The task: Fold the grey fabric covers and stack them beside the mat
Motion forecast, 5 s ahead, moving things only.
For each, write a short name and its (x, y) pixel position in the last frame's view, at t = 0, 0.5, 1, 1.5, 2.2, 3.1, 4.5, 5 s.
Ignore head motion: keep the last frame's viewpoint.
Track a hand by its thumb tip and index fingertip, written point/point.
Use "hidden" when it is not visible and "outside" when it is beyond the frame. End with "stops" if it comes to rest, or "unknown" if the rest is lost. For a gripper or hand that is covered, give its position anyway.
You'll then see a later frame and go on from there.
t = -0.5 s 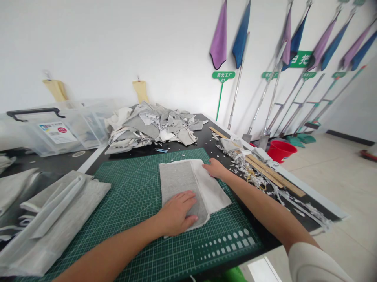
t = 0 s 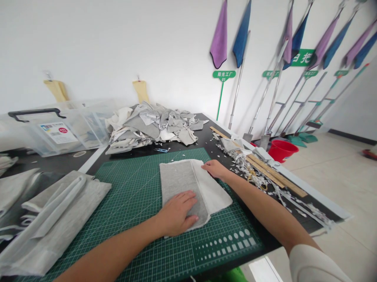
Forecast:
grey fabric cover: (192, 190) (192, 188) (187, 189) (187, 189) (186, 189) (185, 189) (186, 199) (186, 201)
right hand: (201, 167)/(205, 172) (198, 166)/(198, 171) (183, 172)/(180, 165) (191, 167)/(187, 168) (180, 175)/(176, 173) (177, 162)/(176, 162) (181, 173)/(176, 169) (179, 173)/(177, 164)

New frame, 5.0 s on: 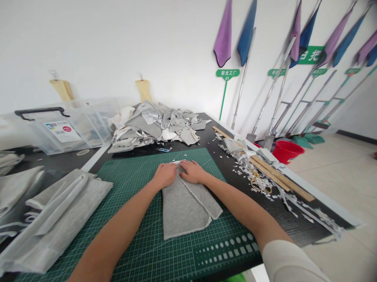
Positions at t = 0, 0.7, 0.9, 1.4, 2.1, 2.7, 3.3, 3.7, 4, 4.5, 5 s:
left hand: (176, 170)/(179, 168) (175, 169)/(176, 159) (176, 169)/(176, 162) (169, 168)/(172, 163) (169, 166)/(173, 161) (173, 166)/(171, 154) (171, 163)/(166, 150) (173, 162)/(168, 151) (165, 161)/(159, 147) (169, 167)/(168, 163) (167, 167)/(168, 164)
right hand: (181, 174)/(179, 164) (180, 175)/(179, 165) (180, 177)/(179, 165) (179, 181)/(181, 167) (195, 159)/(199, 152) (180, 191)/(185, 177) (180, 191)/(185, 177) (180, 191)/(185, 176) (180, 191)/(185, 177) (181, 194)/(185, 178) (206, 192)/(200, 184)

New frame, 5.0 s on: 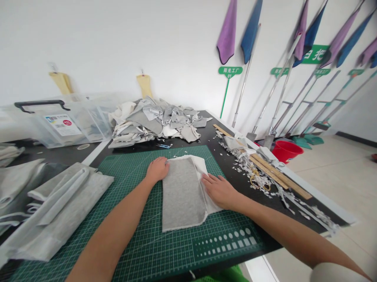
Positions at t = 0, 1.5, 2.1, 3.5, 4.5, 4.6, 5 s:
grey fabric cover: (188, 193) (191, 192) (192, 192) (199, 185) stops
left hand: (168, 163)/(168, 161) (168, 162)/(168, 159) (170, 168)/(168, 157) (174, 166)/(173, 157) (183, 174)/(184, 168) stops
right hand: (206, 188)/(200, 180) (195, 159)/(196, 162) (195, 161)/(196, 160) (208, 156)/(207, 156) (206, 159)/(209, 158) (207, 160)/(209, 159) (213, 161)/(211, 161)

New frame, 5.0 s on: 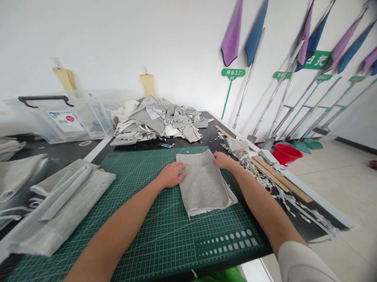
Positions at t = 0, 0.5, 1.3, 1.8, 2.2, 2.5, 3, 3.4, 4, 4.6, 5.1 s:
left hand: (185, 174)/(186, 167) (184, 173)/(185, 167) (198, 187)/(200, 177) (193, 182)/(193, 169) (191, 181)/(191, 168) (189, 179)/(187, 166) (200, 186)/(201, 174) (200, 194)/(204, 195) (201, 207)/(198, 189) (187, 197)/(191, 189) (198, 202)/(198, 197)
right hand: (215, 161)/(213, 162) (212, 154)/(212, 153) (197, 170)/(195, 161) (197, 170)/(195, 160) (197, 172)/(196, 159) (199, 170)/(199, 158) (200, 169)/(200, 158) unknown

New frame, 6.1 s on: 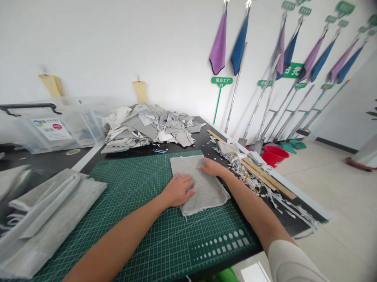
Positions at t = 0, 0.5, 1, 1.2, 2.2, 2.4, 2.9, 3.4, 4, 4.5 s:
grey fabric cover: (199, 184) (197, 184) (199, 184) (198, 185) (185, 184) (185, 184) (184, 184) (196, 194) (199, 197) (199, 196)
left hand: (195, 191)/(195, 182) (172, 172)/(171, 170) (176, 163)/(170, 159) (177, 162)/(172, 155) (160, 167)/(162, 163) (161, 164)/(160, 163) (161, 165)/(160, 165) (185, 181)/(186, 178) (206, 236)/(205, 221) (208, 234)/(210, 204)

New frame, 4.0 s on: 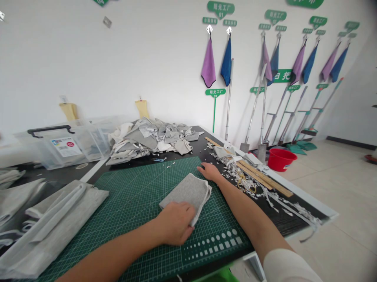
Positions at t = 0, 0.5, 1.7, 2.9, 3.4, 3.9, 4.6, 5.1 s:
grey fabric cover: (188, 196) (189, 196) (126, 199) (115, 191) (108, 187) (105, 186) stops
left hand: (194, 232)/(195, 219) (196, 231)/(200, 203) (132, 199)/(116, 209) (139, 176)/(129, 178) (125, 179)/(112, 182) (124, 180)/(112, 184) (141, 166)/(133, 166) unknown

